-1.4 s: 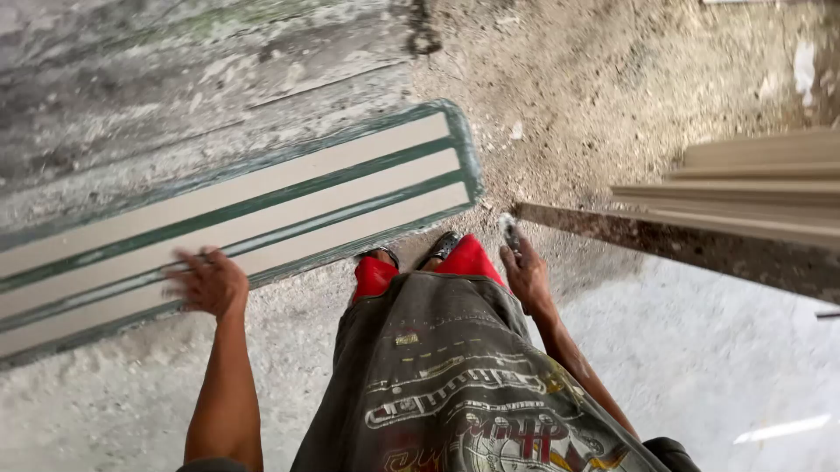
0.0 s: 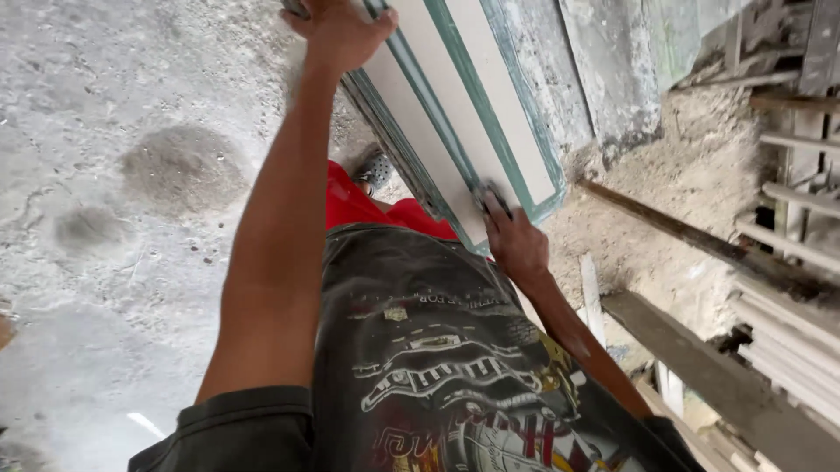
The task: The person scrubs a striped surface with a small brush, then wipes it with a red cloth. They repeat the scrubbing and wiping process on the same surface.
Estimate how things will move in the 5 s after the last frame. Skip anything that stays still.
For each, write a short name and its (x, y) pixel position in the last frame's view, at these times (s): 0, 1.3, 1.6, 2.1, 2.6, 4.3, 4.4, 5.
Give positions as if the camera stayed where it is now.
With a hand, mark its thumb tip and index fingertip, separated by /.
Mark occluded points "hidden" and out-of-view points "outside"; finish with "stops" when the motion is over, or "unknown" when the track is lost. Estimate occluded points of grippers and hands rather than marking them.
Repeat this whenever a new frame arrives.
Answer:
small plaster-covered scrubbing tool: (488, 198) (468, 172) (449, 143) (426, 101) (420, 104) outside outside outside
left hand: (391, 11)/outside (392, 8)/outside (391, 10)/(370, 29) (387, 12)/(331, 2) outside outside outside outside
right hand: (487, 221)/(488, 195) (466, 191)/(466, 168) (448, 168)/(452, 141) (424, 117)/(426, 89) (417, 122)/(420, 97) outside outside outside

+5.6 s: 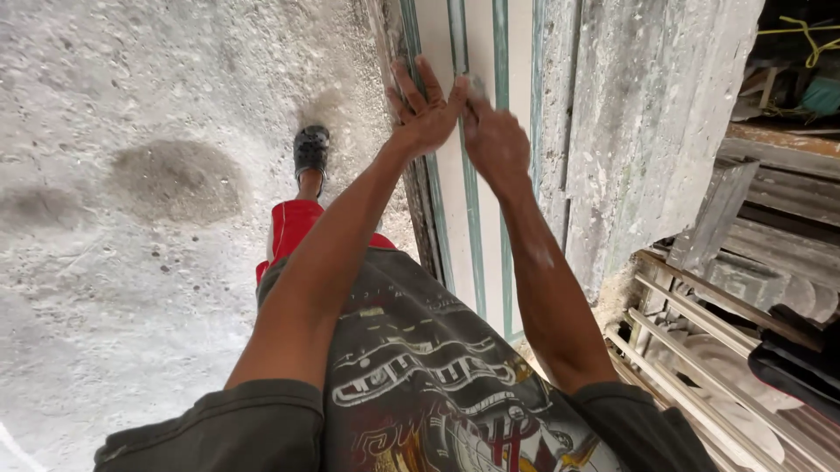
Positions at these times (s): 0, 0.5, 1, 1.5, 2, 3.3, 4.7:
small plaster-covered scrubbing tool: (472, 92) (467, 83) (470, 126) (470, 137) (477, 72) outside outside
left hand: (463, 92)/(425, 62) (455, 86)/(421, 59) (450, 80)/(420, 55) (452, 103)/(425, 76) (458, 132)/(426, 88) outside outside
right hand: (467, 118)/(471, 107) (461, 101)/(468, 94) (461, 139)/(472, 123) (459, 141)/(468, 132) (466, 85)/(473, 73) outside outside

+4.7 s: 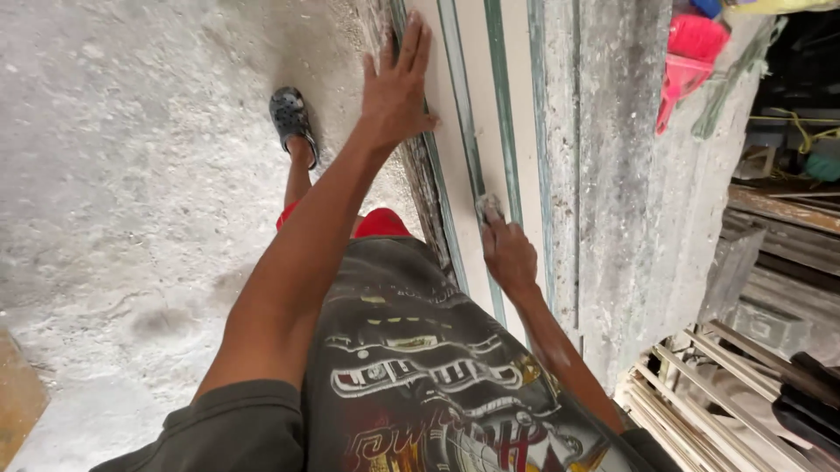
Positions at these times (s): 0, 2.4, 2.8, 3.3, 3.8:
small plaster-covered scrubbing tool: (490, 210) (492, 227) (494, 250) (481, 202) (476, 144)
right hand: (483, 216)/(485, 198) (486, 243)/(490, 224) (490, 261)/(492, 244) (479, 224)/(485, 207) (470, 169)/(476, 150)

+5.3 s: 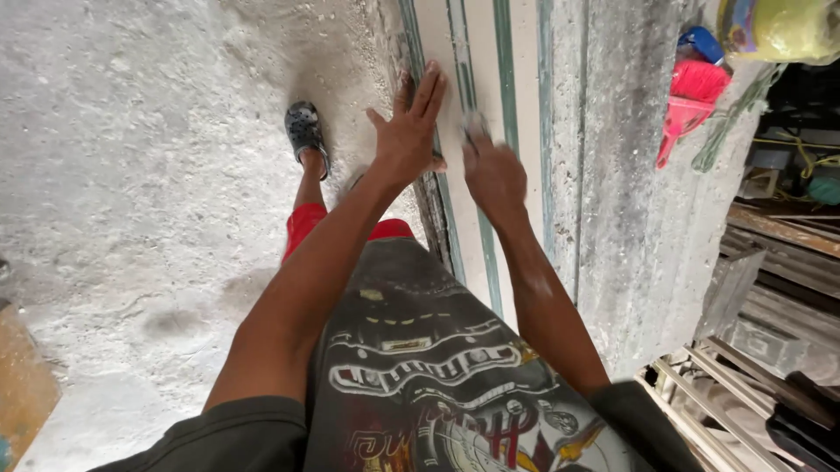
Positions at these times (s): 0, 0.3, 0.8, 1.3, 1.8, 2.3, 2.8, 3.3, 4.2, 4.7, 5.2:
small plaster-covered scrubbing tool: (472, 127) (484, 153) (477, 125) (468, 65) (459, 7) outside (455, 24) (457, 16) outside outside outside
left hand: (448, 170)/(445, 77) (447, 172)/(446, 80) (438, 101)/(438, 39) (432, 73)/outside (429, 78)/outside (428, 79)/outside (429, 75)/outside (431, 91)/outside outside stops
right hand: (468, 147)/(474, 128) (472, 163)/(480, 144) (475, 142)/(482, 144) (464, 82)/(469, 82) (455, 28)/(458, 31) (448, 9)/outside (447, 36)/(457, 30) (442, 33)/(457, 36) outside outside outside

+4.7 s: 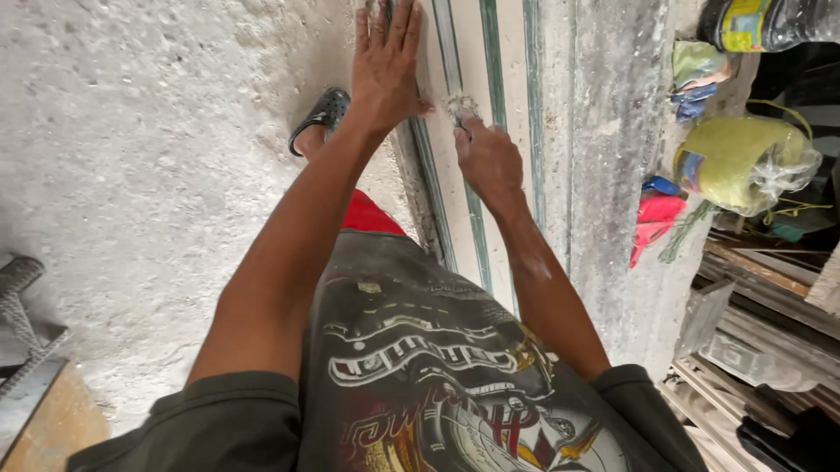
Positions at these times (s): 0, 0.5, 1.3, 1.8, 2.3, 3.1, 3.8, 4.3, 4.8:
small plaster-covered scrubbing tool: (463, 113) (453, 61) (456, 67) (459, 56) (465, 93) outside (446, 23) (456, 79) (452, 71)
left hand: (427, 110)/(416, 3) (431, 112)/(418, 4) (407, 22)/outside (408, 21)/outside (406, 28)/outside outside outside stops
right hand: (461, 139)/(465, 128) (452, 89)/(457, 83) (453, 93)/(460, 86) (452, 73)/(458, 67) (458, 119)/(468, 104) outside (440, 40)/(444, 20) (450, 92)/(457, 70) (445, 91)/(453, 75)

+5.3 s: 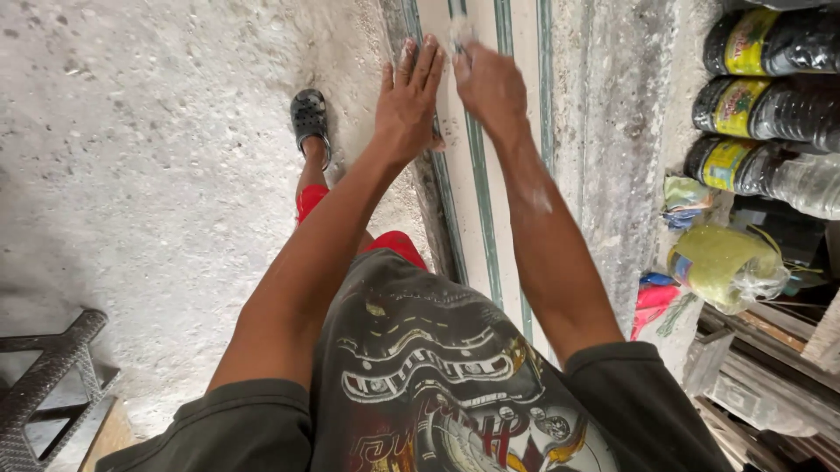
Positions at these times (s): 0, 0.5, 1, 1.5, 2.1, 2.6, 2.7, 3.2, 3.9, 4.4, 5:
small plaster-covered scrubbing tool: (461, 37) (476, 114) (489, 185) (467, 45) (451, 28) (472, 123) (465, 70) (467, 63) outside outside outside
left hand: (439, 149)/(438, 49) (429, 69)/outside (430, 81)/outside (420, 86)/outside (413, 78)/outside (420, 87)/outside (420, 87)/outside (421, 86)/outside (413, 81)/outside (417, 86)/outside (416, 91)/outside
right hand: (460, 66)/(466, 53) (474, 133)/(478, 118) (481, 193)/(488, 178) (466, 67)/(468, 52) (449, 50)/(454, 38) (466, 137)/(474, 119) (462, 89)/(469, 80) (463, 74)/(467, 68) outside outside outside

